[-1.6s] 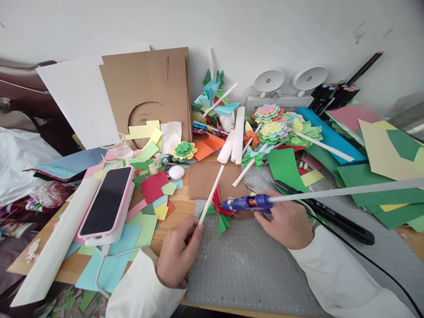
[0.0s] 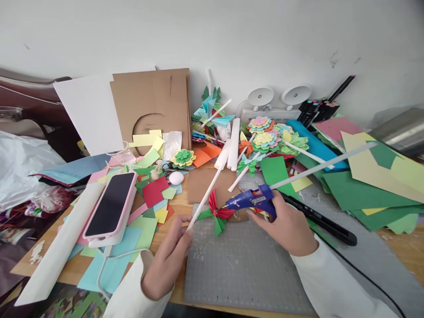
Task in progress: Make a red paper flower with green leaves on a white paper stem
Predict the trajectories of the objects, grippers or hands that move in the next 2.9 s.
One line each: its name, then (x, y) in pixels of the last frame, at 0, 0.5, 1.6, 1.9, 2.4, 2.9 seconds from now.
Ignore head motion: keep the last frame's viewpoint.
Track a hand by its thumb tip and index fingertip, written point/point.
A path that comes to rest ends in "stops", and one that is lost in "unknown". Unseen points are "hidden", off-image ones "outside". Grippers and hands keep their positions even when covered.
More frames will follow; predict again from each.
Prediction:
blue hot glue gun: (255, 200) (273, 221) (280, 223) (279, 218) (270, 204) (255, 211)
white rolled paper stem: (203, 201) (214, 206) (223, 204) stops
left hand: (191, 227)/(195, 225) (193, 233)/(197, 224) (192, 236)/(204, 221) (190, 239)/(204, 221) stops
right hand: (253, 208)/(262, 198) (267, 230)/(282, 227) (267, 231)/(286, 229) (266, 225)/(286, 224) (259, 212)/(276, 206) (257, 217)/(267, 213)

